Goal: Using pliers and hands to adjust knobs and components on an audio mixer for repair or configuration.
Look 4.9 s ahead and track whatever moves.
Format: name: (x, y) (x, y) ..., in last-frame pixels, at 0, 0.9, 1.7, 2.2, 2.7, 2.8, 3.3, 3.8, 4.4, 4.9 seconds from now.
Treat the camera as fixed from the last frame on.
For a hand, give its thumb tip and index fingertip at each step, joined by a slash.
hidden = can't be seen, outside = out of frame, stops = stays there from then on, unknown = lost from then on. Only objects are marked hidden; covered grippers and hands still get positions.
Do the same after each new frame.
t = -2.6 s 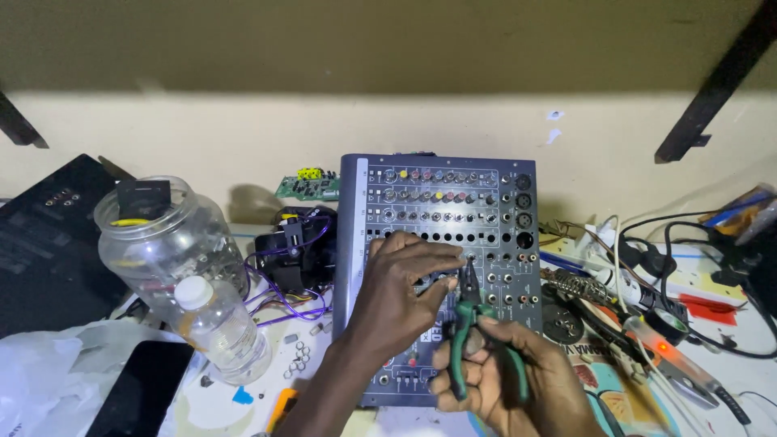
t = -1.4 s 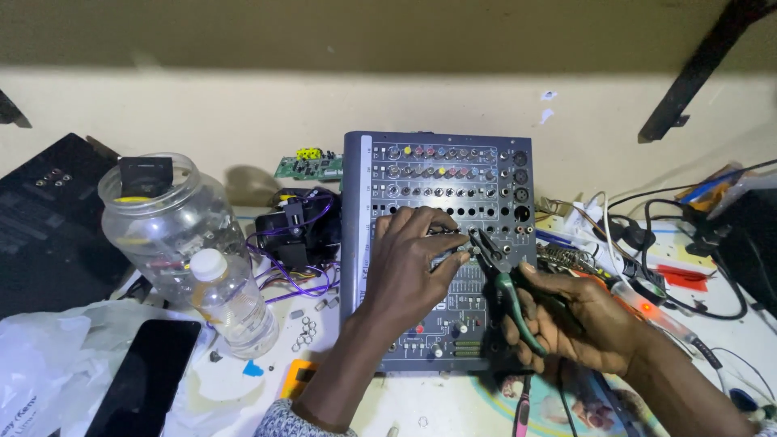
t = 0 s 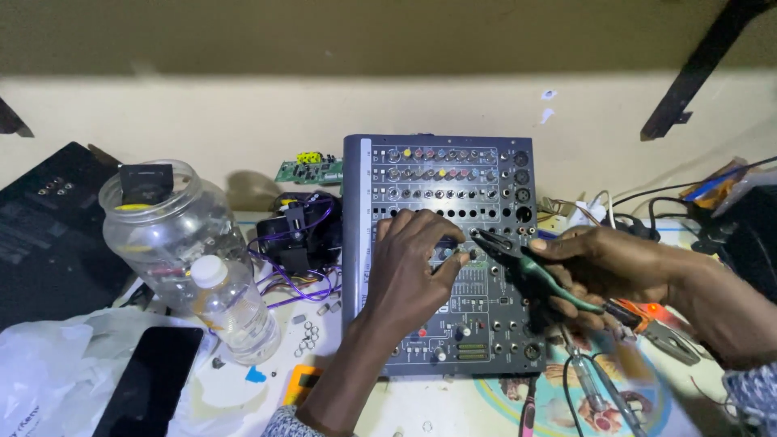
green-handled needle-nose pliers: (529, 267) (553, 295) (555, 298) (514, 304) (509, 281) (511, 280) (531, 263) (528, 290) (534, 292) (537, 292)
left hand: (465, 254)/(462, 244) (441, 241)/(464, 241) (470, 225)/(469, 234) (458, 224)/(463, 235) (450, 235)/(476, 230) (449, 239)/(476, 231) (456, 237)/(469, 237) (455, 237)/(463, 238) (447, 240)/(467, 237) (458, 240)/(461, 236)
right hand: (539, 250)/(570, 277) (563, 299)/(527, 333) (560, 299)/(523, 331) (526, 309)/(498, 349) (531, 276)/(505, 302) (527, 275)/(517, 306) (540, 241)/(565, 271) (540, 297)/(522, 311) (550, 298)/(526, 320) (550, 301)/(526, 320)

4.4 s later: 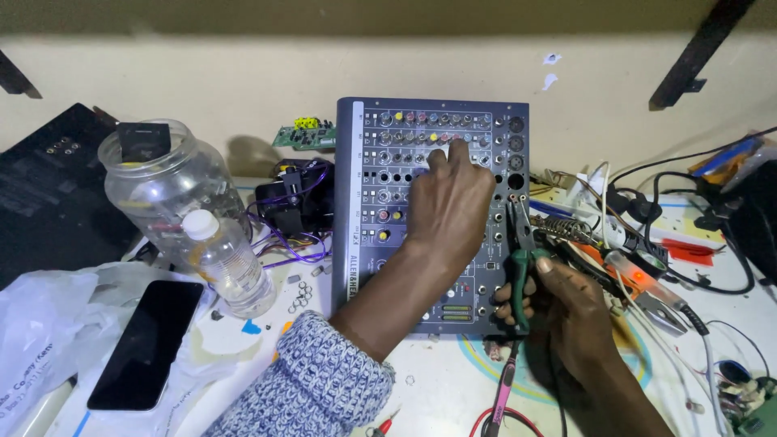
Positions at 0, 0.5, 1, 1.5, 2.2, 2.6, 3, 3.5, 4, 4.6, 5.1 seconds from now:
green-handled needle-nose pliers: (526, 255) (528, 255) (526, 257) (501, 257) (500, 243) (518, 228) (503, 242) (508, 238) (530, 241) (422, 237) (420, 237)
left hand: (442, 203)/(463, 200) (453, 203)/(457, 198) (450, 200)/(457, 200) (441, 204)/(461, 198) (445, 209)/(468, 197) (440, 216)/(466, 197) (436, 222)/(463, 201) (442, 218)/(463, 200) (461, 196)/(467, 182) (423, 213)/(439, 233) (422, 212)/(439, 233)
right hand: (540, 261)/(516, 282) (540, 263)/(516, 282) (539, 263)/(513, 287) (522, 268)/(505, 285) (513, 241)/(511, 262) (530, 217)/(545, 251) (516, 245)/(524, 268) (512, 236)/(526, 271) (545, 242)/(530, 275) (468, 203)/(478, 201) (461, 201)/(475, 199)

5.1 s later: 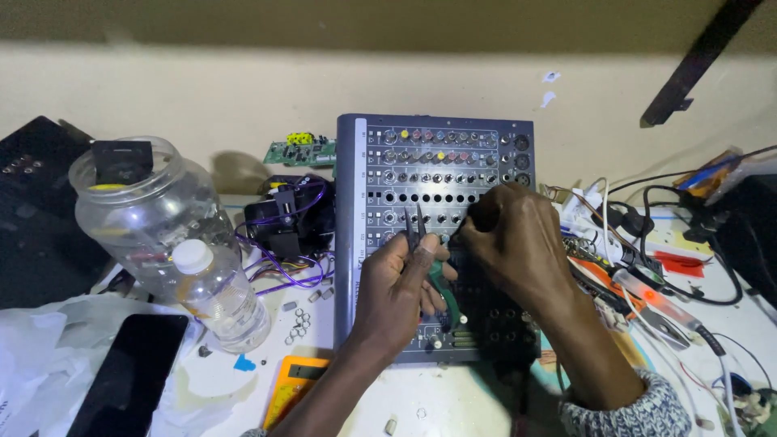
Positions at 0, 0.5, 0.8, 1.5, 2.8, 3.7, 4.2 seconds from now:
green-handled needle-nose pliers: (426, 263) (426, 264) (424, 265) (445, 272) (479, 272) (542, 271) (523, 252)
left hand: (428, 238)/(445, 258) (426, 236)/(444, 257) (427, 237)/(445, 256) (465, 252)/(469, 244) (484, 251)/(473, 230) (468, 243)/(469, 209) (460, 255)/(461, 209)
right hand: (465, 223)/(478, 221) (468, 233)/(482, 224) (471, 235)/(478, 218) (457, 320)/(434, 342) (499, 273)/(474, 296) (527, 288)/(538, 305) (529, 300)/(544, 270)

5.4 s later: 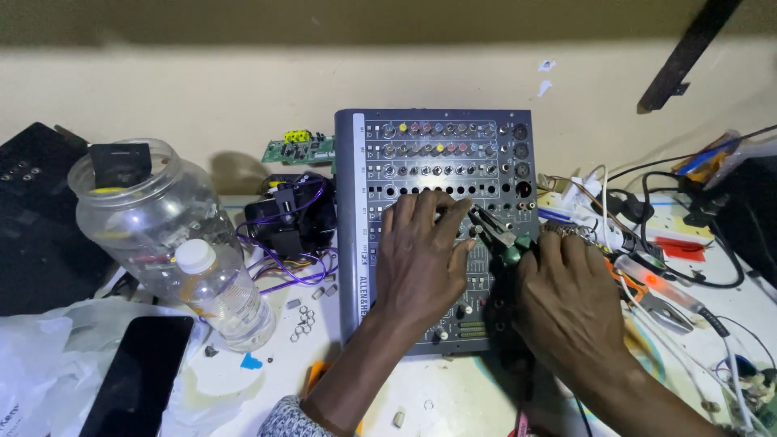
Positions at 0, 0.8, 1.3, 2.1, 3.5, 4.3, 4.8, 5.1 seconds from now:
green-handled needle-nose pliers: (516, 246) (519, 249) (537, 226) (552, 212) (441, 260) stops
left hand: (465, 243)/(467, 200) (469, 244)/(469, 202) (470, 245)/(469, 202) (488, 239)/(458, 179) (432, 220)/(456, 242) stops
right hand: (533, 294)/(537, 279) (531, 288)/(541, 277) (557, 251)/(565, 246) (571, 254)/(565, 215) (486, 224)/(475, 206) (492, 244)/(483, 211) (483, 240)/(479, 211) (482, 243)/(481, 205)

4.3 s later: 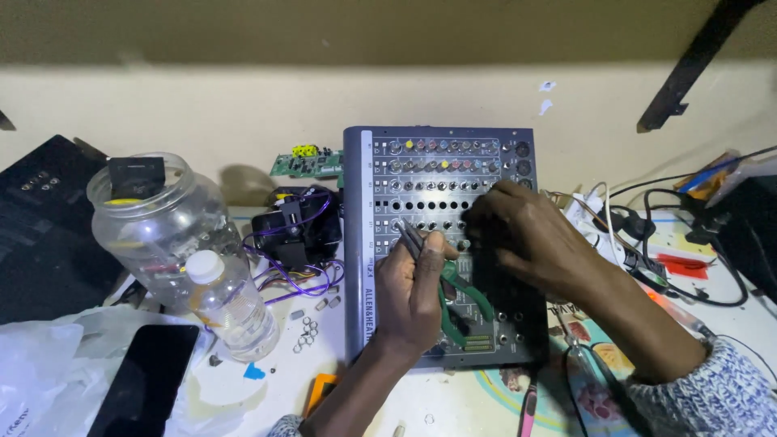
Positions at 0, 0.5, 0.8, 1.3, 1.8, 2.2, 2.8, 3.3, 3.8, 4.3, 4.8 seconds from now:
green-handled needle-nose pliers: (441, 273) (439, 275) (439, 272) (441, 274) (439, 273) (439, 273) (439, 274) (441, 276) (438, 276) (449, 276) (485, 288)
left hand: (430, 234)/(455, 254) (432, 238)/(456, 258) (433, 237)/(459, 255) (436, 238)/(461, 259) (434, 242)/(451, 256) (434, 242)/(453, 257) (436, 244)/(455, 260) (437, 241)/(460, 262) (435, 247)/(454, 258) (453, 246)/(464, 263) (486, 267)/(468, 238)
right hand: (492, 260)/(483, 227) (483, 256)/(479, 226) (482, 258)/(481, 221) (479, 228)/(481, 222) (471, 231)/(483, 216) (494, 269)/(476, 218) (495, 265)/(478, 216) (471, 229)/(478, 227) (550, 278)/(543, 261) (539, 278)/(543, 271) (489, 304)/(470, 319)

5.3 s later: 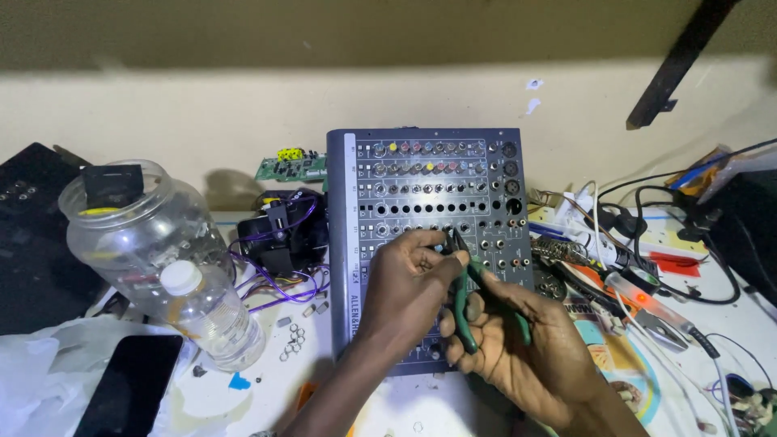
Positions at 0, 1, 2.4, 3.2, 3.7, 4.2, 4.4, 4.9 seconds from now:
green-handled needle-nose pliers: (467, 277) (438, 276) (426, 275) stops
left hand: (456, 262)/(447, 239) (430, 237)/(418, 216) (409, 239)/(391, 224) stops
right hand: (486, 279)/(468, 309) (480, 242)/(482, 254) (444, 237)/(456, 225) (447, 238)/(448, 225) (464, 237)/(448, 227) (451, 236)/(456, 221) stops

